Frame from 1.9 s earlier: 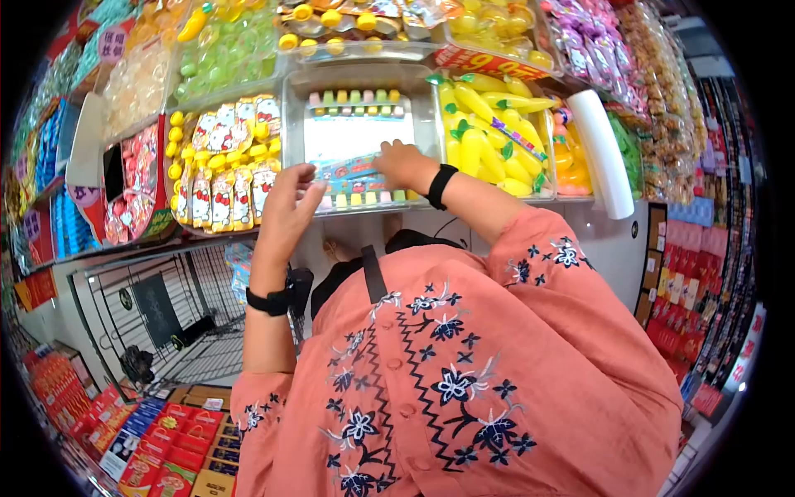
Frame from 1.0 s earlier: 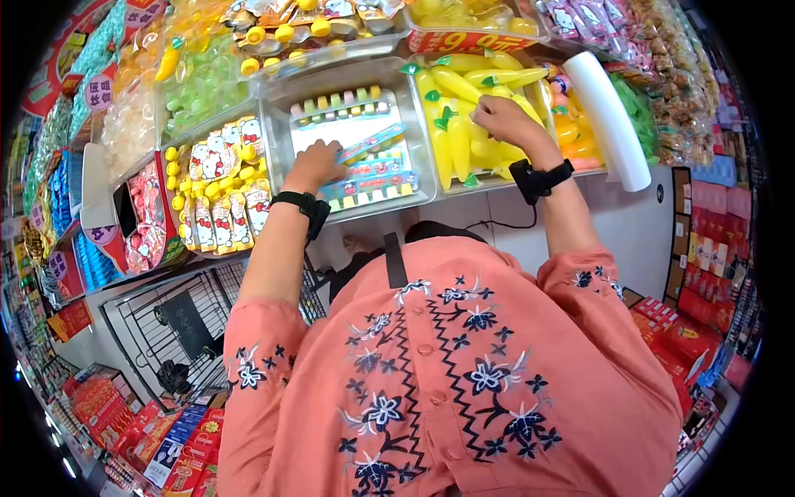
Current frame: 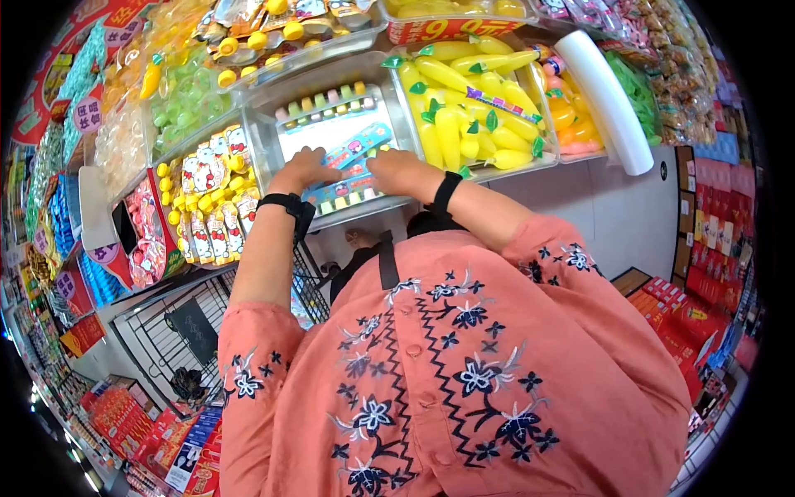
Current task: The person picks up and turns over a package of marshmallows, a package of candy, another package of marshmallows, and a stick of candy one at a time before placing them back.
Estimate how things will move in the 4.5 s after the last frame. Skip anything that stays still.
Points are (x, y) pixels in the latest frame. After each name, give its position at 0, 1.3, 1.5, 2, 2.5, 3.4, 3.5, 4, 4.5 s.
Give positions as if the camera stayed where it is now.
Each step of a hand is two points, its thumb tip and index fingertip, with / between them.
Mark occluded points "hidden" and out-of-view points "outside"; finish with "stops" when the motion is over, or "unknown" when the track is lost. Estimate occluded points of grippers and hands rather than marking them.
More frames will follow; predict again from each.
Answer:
blue strip pack of pastel candy: (356, 147) (354, 149) (352, 149) (255, 179) (150, 337) (268, 305) (269, 303) (256, 311) (256, 311)
blue strip pack of pastel candy: (352, 199) (355, 204) (355, 203) (321, 145) (188, 286) (266, 285) (268, 284) (248, 290) (248, 290)
left hand: (344, 178)/(321, 159) (337, 185)/(324, 163) (336, 178)/(320, 160) (290, 182)/(295, 174) (207, 285)/(202, 266) (301, 309)/(307, 315) (301, 309)/(308, 314) (257, 306)/(261, 303) (260, 286)/(263, 282)
right hand: (378, 181)/(378, 171) (374, 182)/(376, 170) (373, 179)/(374, 169) (357, 145)/(356, 147) (240, 250)/(236, 235) (350, 197)/(352, 175) (349, 190)/(352, 175) (340, 173)/(350, 155) (339, 184)/(351, 158)

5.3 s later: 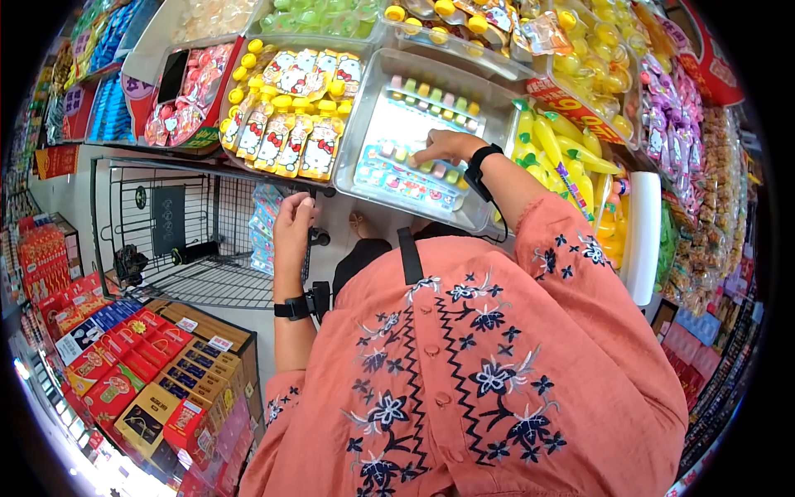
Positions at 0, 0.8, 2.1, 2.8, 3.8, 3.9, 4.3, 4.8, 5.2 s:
blue strip pack of pastel candy: (420, 162) (425, 164) (459, 133) (455, 116) (247, 217) (244, 226) (239, 248) (266, 221) (279, 204)
blue strip pack of pastel candy: (409, 188) (409, 188) (417, 194) (404, 141) (224, 231) (228, 242) (225, 266) (259, 232) (270, 210)
left hand: (308, 200)/(309, 195) (402, 164)/(388, 142) (399, 189)/(396, 181) (393, 149)/(405, 144) (213, 232)/(230, 209) (214, 241)/(228, 219) (216, 260)/(229, 245) (249, 217)/(259, 214) (280, 206)/(278, 216)
right hand: (417, 164)/(432, 150) (421, 181)/(430, 157) (460, 131)/(467, 142) (469, 108)/(447, 101) (225, 227)/(228, 205) (226, 235)/(232, 215) (226, 247)/(237, 234) (293, 209)/(305, 210) (415, 137)/(424, 127)

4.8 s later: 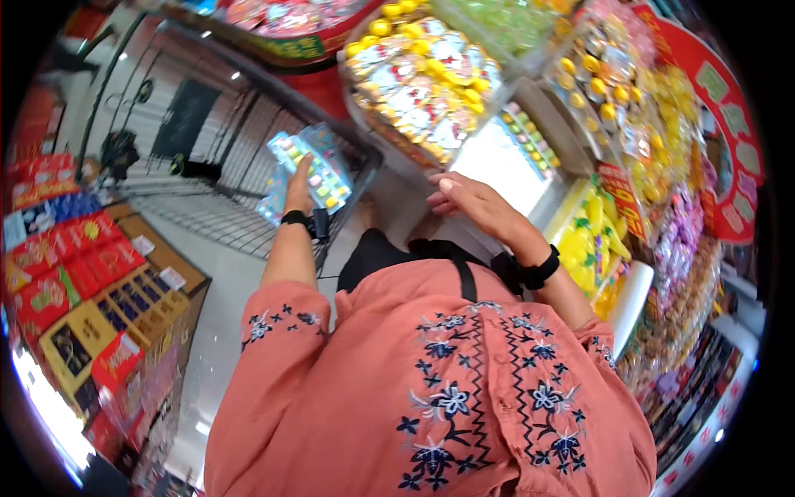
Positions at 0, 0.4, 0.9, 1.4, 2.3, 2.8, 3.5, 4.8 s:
blue strip pack of pastel candy: (317, 168) (328, 157) (330, 158) (330, 158) (334, 149) (334, 149) (334, 149) hidden
blue strip pack of pastel candy: (307, 176) (319, 158) (319, 160) (318, 161) (317, 154) (317, 154) (317, 154) hidden
blue strip pack of pastel candy: (524, 142) (524, 142) (521, 139) (512, 149) (522, 153) (557, 153) (292, 167) (497, 226)
blue strip pack of pastel candy: (533, 134) (533, 134) (530, 133) (523, 144) (534, 149) (576, 146) (416, 139) (578, 211)
left hand: (308, 156)/(313, 158) (335, 159)/(321, 168) (332, 175)/(314, 178) (320, 177)/(309, 182) (344, 170)/(336, 170) (456, 159)/(455, 151) (286, 151)/(297, 147) (492, 142)/(478, 135)
right hand: (448, 179)/(433, 183) (530, 167)/(533, 161) (530, 159)/(546, 141) (513, 174)/(530, 160) (525, 166)/(533, 166) (559, 180)/(550, 171) (418, 171)/(419, 162) (604, 224)/(564, 233)

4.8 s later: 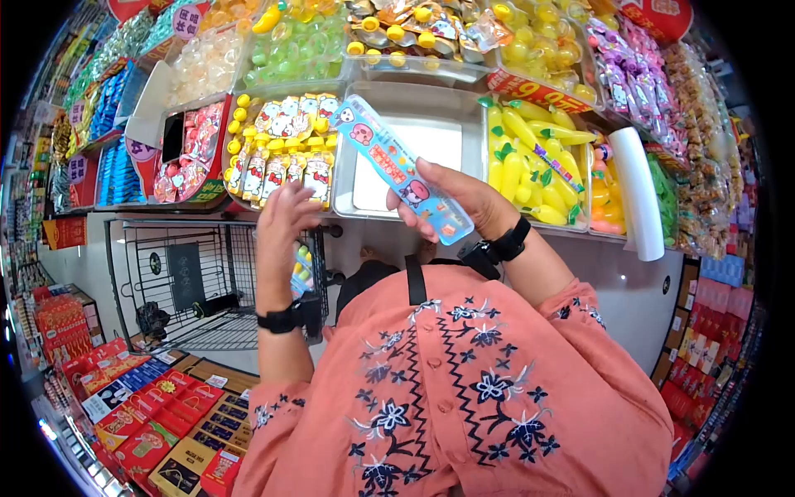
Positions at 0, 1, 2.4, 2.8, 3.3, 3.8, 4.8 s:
blue strip pack of pastel candy: (401, 169) (436, 172) (447, 144) (449, 144) (468, 151) (471, 158) (467, 163)
left hand: (285, 190)/(297, 184) (371, 143)/(380, 140) (387, 159)/(391, 156) (385, 155)/(391, 156) (424, 195)/(423, 184) (438, 214)/(437, 204) (433, 220)/(433, 204)
right hand: (421, 160)/(395, 201) (492, 173)/(463, 175) (483, 146)/(467, 138) (484, 151)/(469, 141) (495, 133)/(478, 127) (504, 127)/(478, 129) (504, 131)/(475, 130)

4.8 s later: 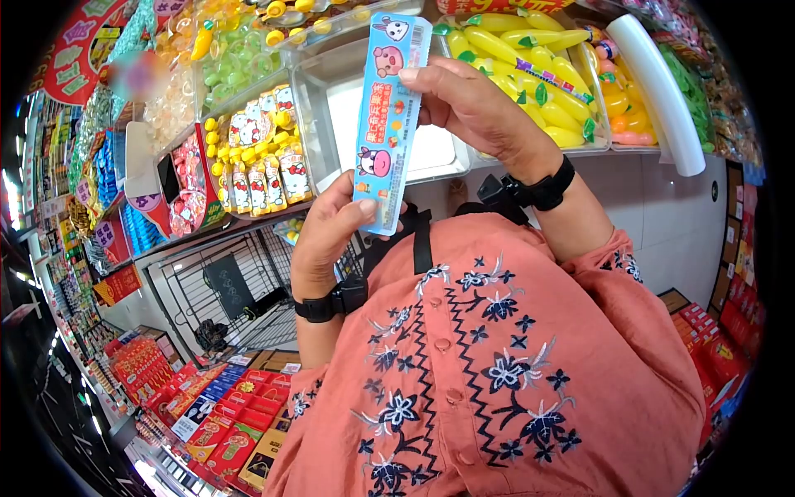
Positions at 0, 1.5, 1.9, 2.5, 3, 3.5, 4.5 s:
blue strip pack of pastel candy: (390, 123) (377, 136) (352, 153) (346, 181) (347, 182) (345, 181) (347, 175)
left hand: (372, 201)/(384, 175) (352, 210)/(368, 188) (269, 191)/(289, 175) (262, 139)/(282, 136) (269, 137)/(285, 131) stops
right hand: (408, 69)/(381, 81) (399, 78)/(371, 89) (441, 94)/(401, 108) (363, 198)/(361, 189) (362, 203)/(357, 190) (358, 202)/(354, 189) (360, 180)/(359, 182)

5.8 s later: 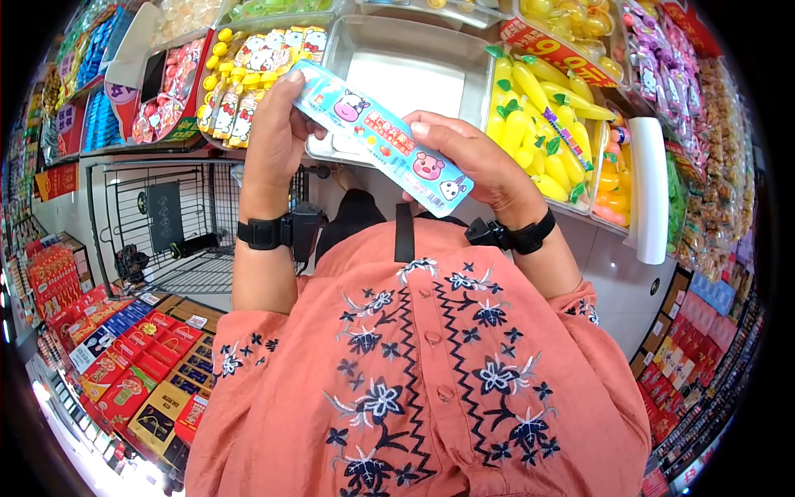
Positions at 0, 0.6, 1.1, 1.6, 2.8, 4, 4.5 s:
blue strip pack of pastel candy: (380, 137) (383, 135) (385, 135) (381, 134) (390, 132) (430, 163) (432, 161)
left hand: (294, 74)/(318, 78) (295, 75)/(320, 82) (291, 74)/(319, 80) (281, 74)/(312, 79) (280, 71)/(326, 80) (322, 88)/(362, 100) (326, 86)/(364, 97)
right hand: (414, 125)/(394, 138) (417, 123)/(396, 138) (418, 126)/(397, 134) (420, 127)/(397, 134) (433, 120)/(409, 131) (471, 152)/(442, 167) (471, 155)/(440, 167)

